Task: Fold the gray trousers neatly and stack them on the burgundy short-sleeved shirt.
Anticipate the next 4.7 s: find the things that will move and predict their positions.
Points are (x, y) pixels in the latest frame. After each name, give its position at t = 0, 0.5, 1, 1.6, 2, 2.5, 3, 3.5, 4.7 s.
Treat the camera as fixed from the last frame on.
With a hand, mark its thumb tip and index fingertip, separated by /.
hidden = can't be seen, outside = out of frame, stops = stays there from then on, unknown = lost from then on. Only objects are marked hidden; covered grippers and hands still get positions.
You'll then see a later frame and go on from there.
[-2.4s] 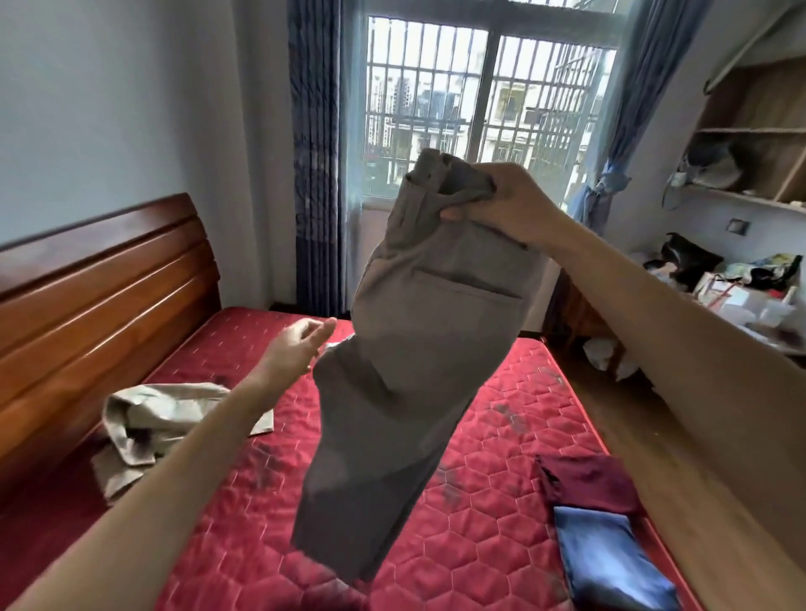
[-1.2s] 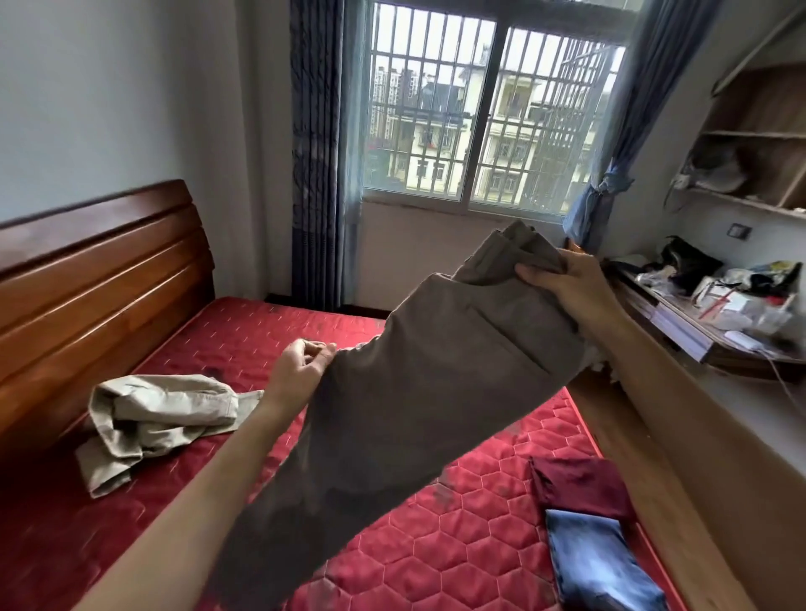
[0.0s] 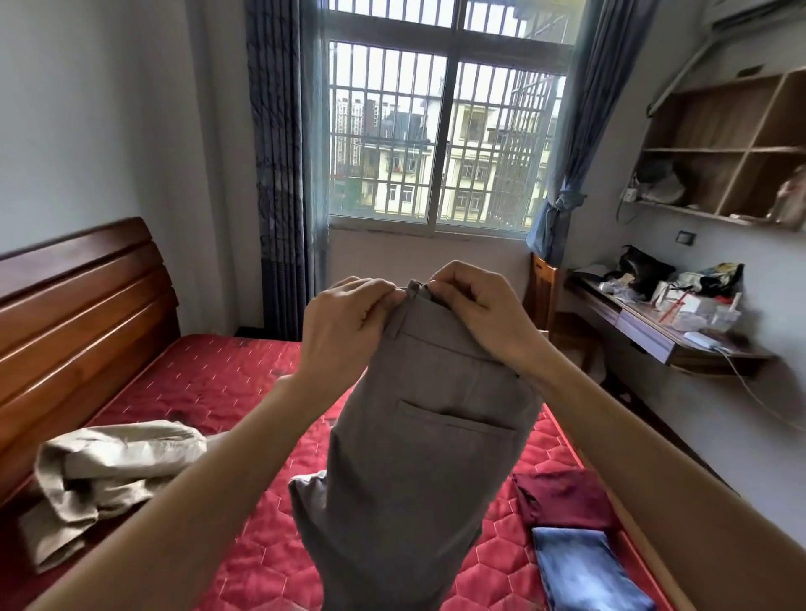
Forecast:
gray trousers: (409, 485) (388, 508) (379, 441) (334, 443) (341, 415) (375, 383) (381, 394) (318, 381) (330, 588)
left hand: (394, 288)/(396, 297) (411, 327)/(405, 299) (412, 282)/(399, 251) (357, 261)/(355, 251) (343, 265)/(335, 264) (361, 276)/(382, 230) (377, 228)/(383, 220) (359, 184)/(368, 177) (256, 324)/(262, 318)
right hand: (430, 283)/(425, 295) (423, 288)/(422, 297) (417, 276)/(426, 251) (454, 313)/(457, 278) (420, 336)/(415, 326) (383, 300)/(386, 307) (407, 295)/(411, 268) (366, 380)/(384, 385) (440, 509)/(442, 538)

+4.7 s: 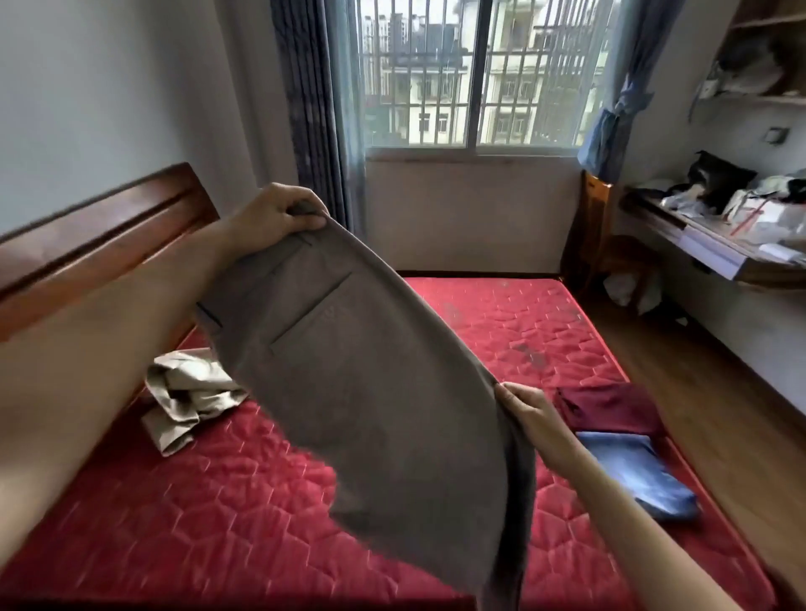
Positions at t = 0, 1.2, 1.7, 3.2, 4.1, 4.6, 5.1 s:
gray trousers: (403, 441) (426, 427) (424, 429) (434, 439) (443, 444) (464, 449) (481, 460)
left hand: (320, 227)/(324, 221) (419, 374)/(416, 364) (415, 377)/(415, 367) (410, 434)/(398, 421) (434, 564)/(433, 555) (522, 571)/(521, 560) (526, 571)/(519, 569)
right hand: (494, 388)/(496, 410) (458, 387)/(463, 389) (416, 389)/(420, 381) (438, 416)/(439, 406) (423, 521)/(453, 516) (551, 529)/(548, 526) (576, 557)/(585, 551)

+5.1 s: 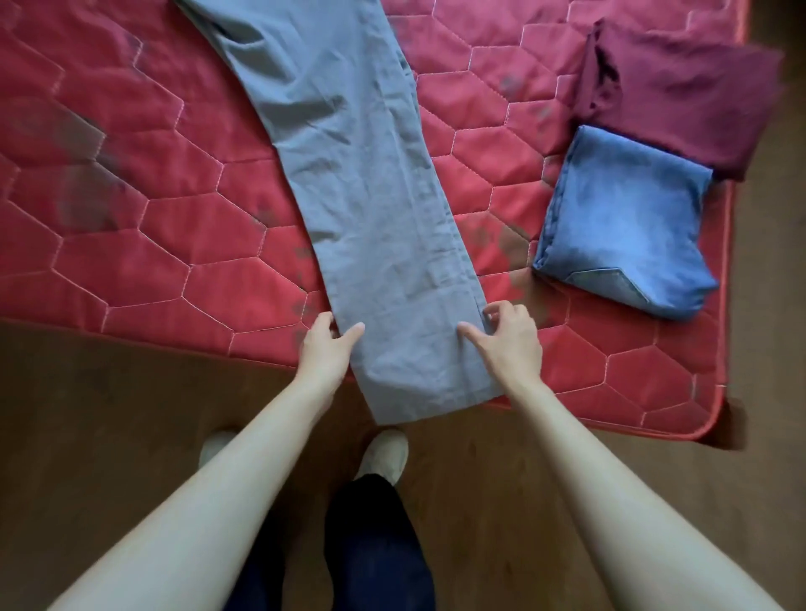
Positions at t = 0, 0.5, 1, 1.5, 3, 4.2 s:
gray trousers: (340, 113) (349, 98) (354, 102) (374, 124) (350, 100) (315, 51)
left hand: (361, 327)/(353, 320) (388, 334)/(388, 340) (380, 356)/(365, 351) (414, 369)/(421, 372) (382, 299)/(387, 265) (316, 92)/(293, 53)
right hand: (461, 323)/(482, 316) (475, 328)/(484, 337) (475, 347)/(485, 354) (513, 347)/(541, 377) (465, 275)/(439, 257) (342, 69)/(334, 35)

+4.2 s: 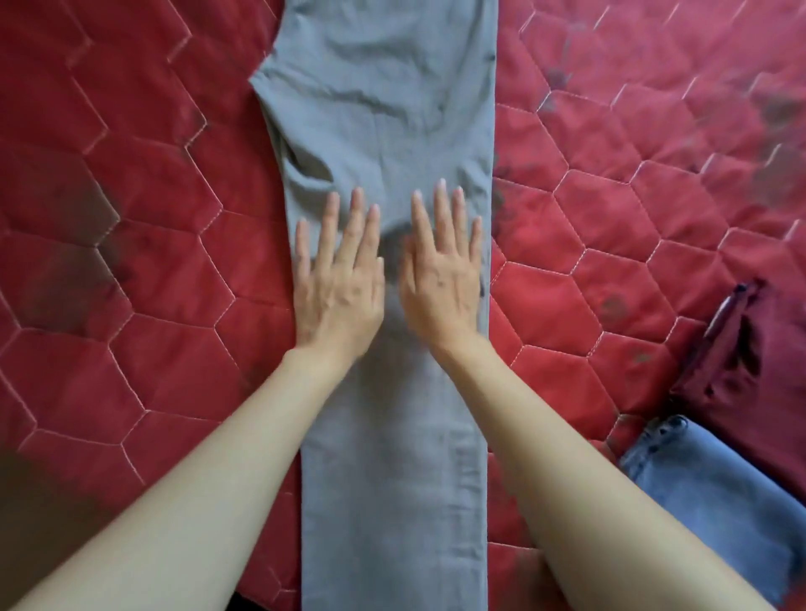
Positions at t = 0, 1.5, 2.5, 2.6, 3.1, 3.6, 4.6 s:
gray trousers: (390, 214) (380, 186) (390, 192) (393, 191) (389, 181) (390, 202) (383, 219)
left hand: (372, 261)/(364, 209) (236, 62)/(250, 62) (329, 135)/(318, 97) (331, 137)/(320, 90) (333, 140)/(323, 89) (331, 138)/(325, 89) (371, 373)/(371, 327)
right hand: (415, 244)/(423, 198) (300, 226)/(302, 231) (292, 50)/(276, 18) (297, 27)/outside (357, 29)/outside (387, 90)/(391, 53) (442, 318)/(465, 280)

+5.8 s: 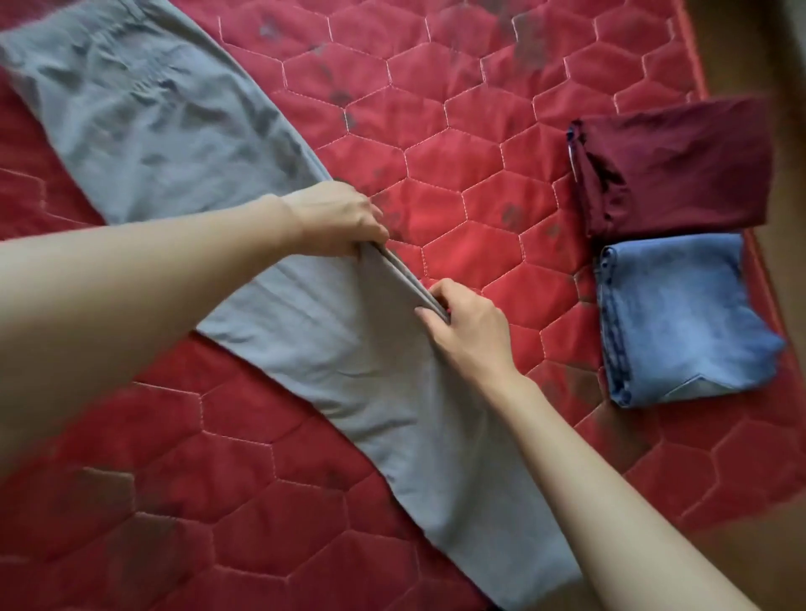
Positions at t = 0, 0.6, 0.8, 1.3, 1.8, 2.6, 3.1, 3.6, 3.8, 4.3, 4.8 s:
gray trousers: (340, 315) (108, 440) (99, 458) (87, 433) (94, 402) outside outside outside outside outside outside
left hand: (355, 248)/(367, 237) outside/(27, 478) (35, 490)/(44, 476) (78, 343)/(38, 262) (78, 157)/(13, 113) outside outside outside outside outside outside
right hand: (419, 308)/(431, 304) outside/(97, 594) outside/(80, 562) outside/(107, 542) (78, 588)/(103, 531) outside outside outside/(169, 556) outside/(180, 608) outside outside

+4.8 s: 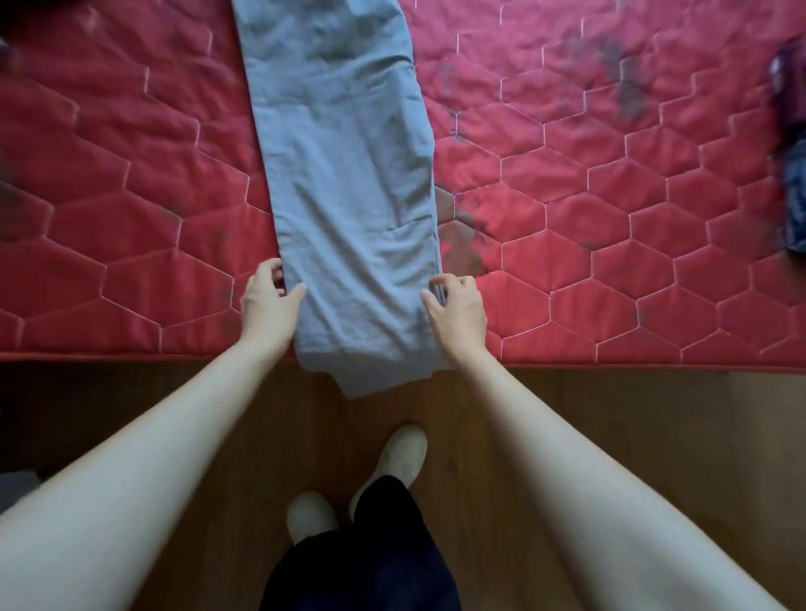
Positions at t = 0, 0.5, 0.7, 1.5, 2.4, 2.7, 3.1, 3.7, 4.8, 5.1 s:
gray trousers: (346, 164) (355, 166) (358, 169) (365, 212) (403, 65) (398, 72) (398, 62) (399, 58) (405, 37) (393, 76)
left hand: (303, 284)/(282, 260) (306, 278)/(304, 284) (309, 299)/(303, 304) (273, 75)/(265, 80) outside outside outside outside outside outside
right hand: (426, 292)/(434, 284) (430, 270)/(436, 285) (447, 295)/(446, 318) (396, 57)/(414, 64) outside outside outside outside outside outside

